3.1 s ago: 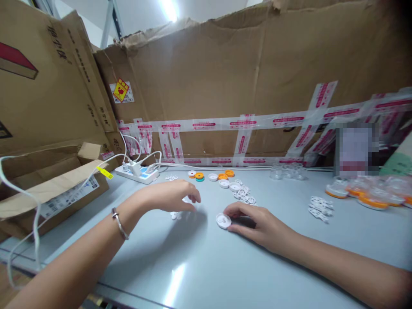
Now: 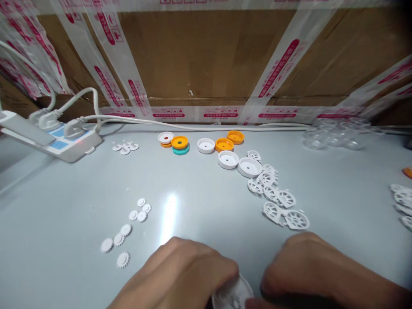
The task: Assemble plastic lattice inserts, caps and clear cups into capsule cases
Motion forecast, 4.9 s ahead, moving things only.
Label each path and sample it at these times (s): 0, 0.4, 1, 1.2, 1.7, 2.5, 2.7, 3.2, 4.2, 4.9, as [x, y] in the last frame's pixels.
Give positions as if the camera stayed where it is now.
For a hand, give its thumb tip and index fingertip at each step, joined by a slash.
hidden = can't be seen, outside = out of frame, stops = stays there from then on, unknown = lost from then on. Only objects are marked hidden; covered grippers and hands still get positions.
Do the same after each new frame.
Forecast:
white round plastic base: [232, 294] [230, 294] outside outside [249, 304] [249, 306] [250, 302] [254, 294] [263, 296] [266, 306]
orange round cap: [224, 145] [224, 145] [224, 145] [224, 145] [224, 145] [237, 135] [233, 239] [233, 284] [250, 302] outside
left hand: outside/[252, 276] outside/[254, 281] outside unknown

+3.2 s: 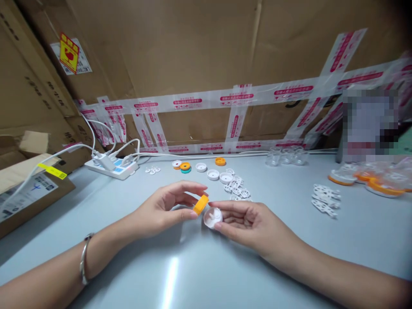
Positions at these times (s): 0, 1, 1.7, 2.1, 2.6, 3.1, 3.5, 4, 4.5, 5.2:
white round plastic base: [213, 218] [217, 218] [217, 220] [219, 222] [205, 232] [206, 231] [207, 228] [205, 233] [201, 239] [201, 239]
orange round cap: [201, 204] [209, 215] [210, 218] [211, 221] [204, 228] [204, 226] [204, 223] [197, 231] [197, 235] [197, 235]
white lattice insert with stem: [324, 209] [324, 209] [324, 209] [324, 209] [323, 208] [323, 207] [300, 208] [211, 218] [203, 204] [207, 207]
white lattice insert: [244, 194] [244, 194] [244, 194] [244, 194] [244, 194] [244, 194] [244, 194] [244, 199] [244, 204] [227, 199]
left hand: [197, 215]/[206, 193] [203, 222]/[213, 205] [206, 228]/[215, 209] [208, 234]/[219, 214] [200, 235]/[213, 223] [203, 236]/[215, 220] [207, 236]/[213, 210] [208, 230]/[209, 223] [196, 211]/[198, 207] [198, 213]/[202, 211]
right hand: [210, 226]/[202, 207] [210, 232]/[215, 209] [211, 240]/[214, 219] [213, 234]/[216, 213] [247, 190]/[254, 194] [330, 206]/[315, 198] [301, 201]/[308, 203] [209, 223]/[220, 219] [248, 210]/[248, 206] [227, 205]/[222, 194]

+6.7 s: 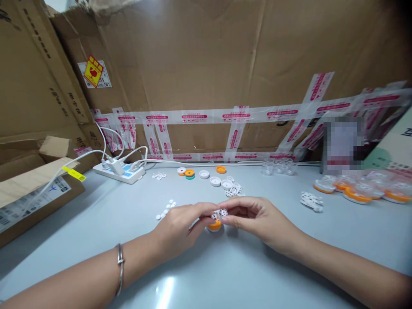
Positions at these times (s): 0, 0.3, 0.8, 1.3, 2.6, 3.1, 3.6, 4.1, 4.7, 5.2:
white lattice insert with stem: [216, 215] [216, 214] [216, 216] [217, 216] [223, 215] [205, 191] [212, 199] [215, 199] stops
white lattice insert: [223, 214] [223, 212] [224, 216] [223, 214] [228, 211] [240, 200] [237, 202] [236, 203] [235, 206] [236, 211]
left hand: [213, 219]/[221, 212] [212, 218]/[220, 211] [212, 218]/[219, 212] [212, 219]/[218, 215] [217, 219]/[222, 217] [197, 194]/[201, 196] [206, 202]/[207, 202] [208, 200]/[212, 201] stops
right hand: [220, 221]/[211, 208] [221, 219]/[212, 208] [220, 223]/[212, 212] [220, 221]/[216, 212] [229, 223]/[222, 219] [243, 175]/[235, 180] [236, 205]/[236, 199] [239, 202]/[232, 206] [234, 207]/[230, 206] [239, 209]/[229, 212]

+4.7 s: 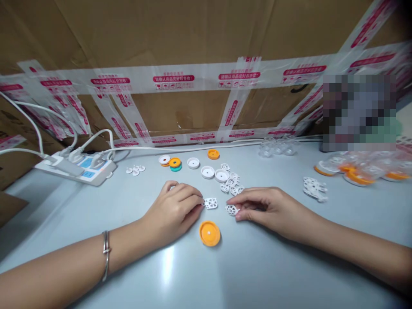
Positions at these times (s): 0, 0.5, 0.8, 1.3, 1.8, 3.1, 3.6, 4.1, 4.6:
white lattice insert with stem: [210, 203] [211, 203] [211, 203] [211, 204] [207, 205] [209, 208] [210, 203] [216, 194] [210, 225]
white lattice insert: [233, 209] [236, 219] [239, 225] [221, 203] [212, 203] [211, 204] [213, 200] [219, 190] [211, 222]
left hand: [201, 205]/[205, 206] [201, 206]/[205, 207] [201, 206]/[204, 207] [201, 204]/[205, 206] [201, 205]/[205, 205] [200, 206]/[203, 210] [200, 205]/[203, 209] [210, 244]/[204, 217] [208, 248]/[202, 226]
right hand: [233, 214]/[227, 210] [241, 218]/[226, 220] [241, 219]/[229, 211] [223, 210]/[219, 206] [213, 207]/[210, 205] [212, 209]/[207, 205] [209, 209]/[209, 202] [216, 198]/[212, 184] [212, 227]/[203, 222]

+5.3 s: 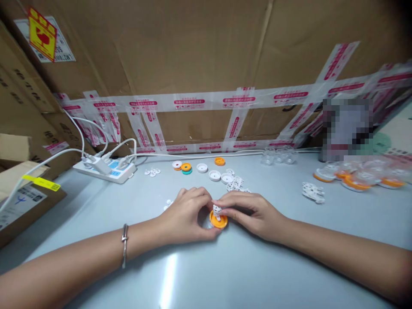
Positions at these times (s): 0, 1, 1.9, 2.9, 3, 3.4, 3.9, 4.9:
orange round cap: [218, 220] [215, 207] [215, 209] [229, 224] [231, 229] [230, 227] [233, 231] [234, 233]
white lattice insert with stem: [217, 213] [215, 204] [216, 205] [231, 222] [233, 226] [232, 223] [235, 224] [238, 225]
white lattice insert: [217, 209] [215, 201] [217, 202] [230, 218] [234, 222] [233, 219] [236, 220] [239, 221]
clear plastic cup: hidden hidden [269, 156] [243, 217] [245, 221] [239, 223] stops
left hand: [218, 230]/[213, 216] [218, 215]/[214, 206] [218, 219]/[213, 208] [242, 247]/[236, 228] [244, 250]/[239, 232] [243, 249]/[241, 229] [244, 249]/[242, 230] [243, 248]/[243, 237]
right hand: [222, 212]/[210, 209] [220, 205]/[212, 204] [263, 159]/[265, 154] [251, 217]/[240, 195] [250, 225]/[238, 201] [241, 231]/[232, 211] [243, 235]/[232, 216] [248, 237]/[233, 218]

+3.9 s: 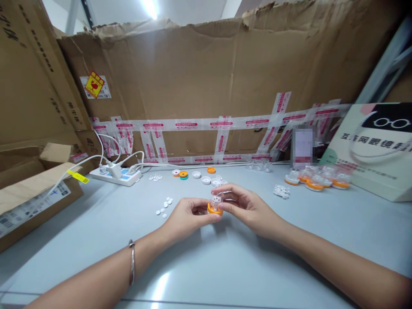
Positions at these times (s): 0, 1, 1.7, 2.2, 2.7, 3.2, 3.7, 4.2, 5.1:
orange round cap: [215, 209] [215, 209] [214, 210] [217, 207] [216, 208] [202, 192] [199, 190] [211, 208] [305, 186]
white lattice insert with stem: [216, 202] [216, 201] [217, 202] [217, 198] [216, 199] [202, 185] [199, 184] [215, 202] hidden
white lattice insert: [216, 199] [217, 198] [217, 199] [218, 195] [217, 197] [203, 183] [199, 182] [216, 199] hidden
clear plastic cup: [216, 199] [217, 198] [218, 199] [217, 195] [217, 197] [202, 183] [199, 182] [216, 200] [305, 178]
left hand: [221, 218]/[222, 211] [220, 216]/[223, 214] [219, 215]/[221, 213] [222, 212]/[223, 209] [223, 213]/[222, 209] [210, 195]/[209, 198] [207, 194]/[206, 197] [218, 214]/[213, 208] [215, 211]/[212, 204]
right hand: [218, 204]/[212, 195] [221, 203]/[213, 194] [217, 204]/[221, 199] [224, 191]/[222, 191] [220, 195]/[225, 193] [237, 178]/[222, 175] [240, 177]/[220, 176] [215, 208]/[214, 197] [297, 177]/[300, 176]

